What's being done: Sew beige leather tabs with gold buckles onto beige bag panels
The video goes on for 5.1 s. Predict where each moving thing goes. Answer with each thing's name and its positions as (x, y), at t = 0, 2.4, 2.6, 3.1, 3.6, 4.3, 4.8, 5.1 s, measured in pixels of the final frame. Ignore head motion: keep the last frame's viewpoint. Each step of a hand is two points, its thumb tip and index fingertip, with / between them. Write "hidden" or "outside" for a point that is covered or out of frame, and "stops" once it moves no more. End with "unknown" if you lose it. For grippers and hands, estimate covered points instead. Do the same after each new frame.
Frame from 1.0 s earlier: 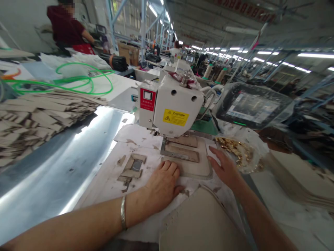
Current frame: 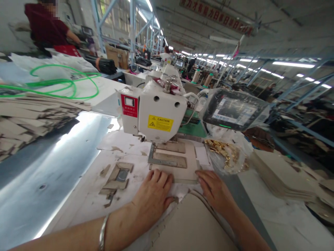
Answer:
beige leather tab: hidden (118, 159) (170, 168) (189, 166) (182, 166) (183, 162) (183, 160) (181, 154)
gold buckle: hidden (207, 147) (196, 151) (189, 163) (185, 163) (186, 160) (187, 159) (186, 154)
left hand: (173, 198)/(172, 178) (123, 168)/(129, 165) (164, 171)/(167, 171) (180, 176)/(182, 174) (172, 172)/(174, 172) (176, 172)/(180, 166) (180, 168)/(180, 155) (181, 172)/(178, 154)
right hand: (200, 177)/(194, 170) (213, 148)/(210, 146) (201, 155)/(200, 152) (187, 163)/(191, 165) (188, 168)/(183, 159) (185, 174)/(177, 159) (183, 160)/(185, 165) (183, 153)/(187, 157)

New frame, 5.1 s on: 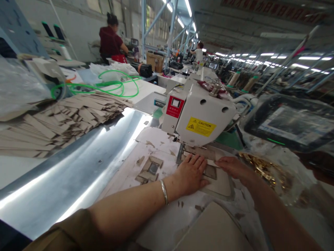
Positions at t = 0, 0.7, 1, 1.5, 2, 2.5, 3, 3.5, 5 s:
beige leather tab: (211, 162) (204, 160) (205, 161) (207, 161) (206, 160) (206, 160) (206, 160) (197, 157) (187, 154)
gold buckle: (217, 164) (215, 163) (216, 165) (219, 163) (218, 164) (219, 164) (217, 166) (218, 166) (203, 159)
left hand: (210, 181)/(207, 161) (204, 176)/(198, 158) (204, 176)/(196, 157) (205, 176)/(196, 157) (203, 175)/(196, 158) (204, 175)/(197, 159) (203, 175)/(197, 158) (219, 181)/(216, 172) (177, 164)/(176, 158)
right hand: (213, 162)/(218, 167) (212, 162)/(220, 165) (214, 164)/(222, 169) (216, 162)/(222, 165) (214, 164)/(221, 163) (215, 161)/(220, 161) (215, 165)/(219, 165) (217, 166)/(219, 165) (202, 159)/(202, 162)

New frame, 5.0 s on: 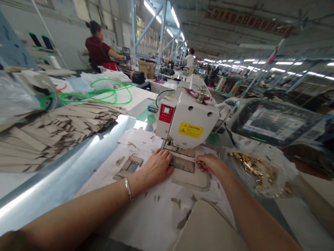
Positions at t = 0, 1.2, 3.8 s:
beige bag panel: (208, 230) (208, 230) (213, 221)
beige leather tab: (182, 157) (190, 156) hidden
left hand: (173, 167)/(171, 162) (178, 175)/(181, 166) (178, 186)/(178, 181)
right hand: (196, 160)/(197, 163) (202, 160)/(203, 161) (226, 192)/(228, 198)

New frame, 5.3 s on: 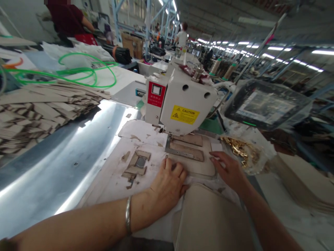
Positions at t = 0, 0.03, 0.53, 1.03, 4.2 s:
left hand: (188, 186)/(182, 174) (188, 185)/(182, 173) (188, 184)/(190, 171) (187, 183)/(188, 171) (184, 163)/(187, 162)
right hand: (212, 159)/(208, 154) (212, 164)/(208, 158) (210, 187)/(204, 172) (210, 186)/(207, 170) (194, 160)/(192, 159)

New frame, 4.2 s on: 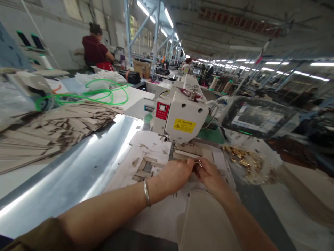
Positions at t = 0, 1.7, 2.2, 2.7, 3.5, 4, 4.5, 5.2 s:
beige leather tab: (195, 162) (198, 156) (198, 157) (199, 156) (199, 157) (195, 156) (192, 156) (174, 150)
gold buckle: (199, 162) hidden (204, 158) (205, 157) (205, 159) (205, 159) (204, 159) (187, 153)
left hand: (187, 169)/(190, 167) (196, 167)/(194, 155) (197, 167)/(194, 155) (196, 167)/(194, 154) (196, 167)/(194, 155) (192, 167)/(189, 160) (183, 165)/(182, 159) (165, 158)/(162, 155)

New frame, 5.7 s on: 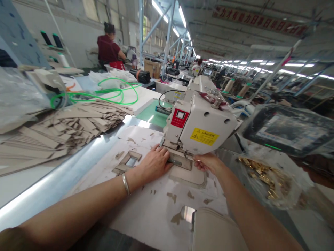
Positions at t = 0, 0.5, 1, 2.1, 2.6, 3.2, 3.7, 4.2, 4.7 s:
beige bag panel: (184, 167) (184, 167) (184, 167) (301, 218) hidden hidden hidden hidden hidden
beige bag panel: (218, 233) (218, 233) (218, 233) (218, 233) (218, 233) outside outside outside (245, 198)
beige leather tab: (179, 154) (197, 160) (205, 164) (263, 194) hidden hidden hidden hidden hidden
gold buckle: (194, 158) (210, 165) (219, 169) (294, 203) hidden hidden hidden hidden hidden
left hand: (172, 164)/(167, 159) (184, 172)/(185, 162) (193, 185)/(196, 172) (227, 234)/(228, 223) (239, 248)/(233, 226) (233, 239)/(229, 224) (210, 238)/(213, 240) (198, 217)/(199, 205) (209, 250)/(210, 240)
right hand: (192, 159)/(194, 159) (208, 164)/(210, 165) (218, 167)/(221, 169) (299, 211)/(305, 212) unknown

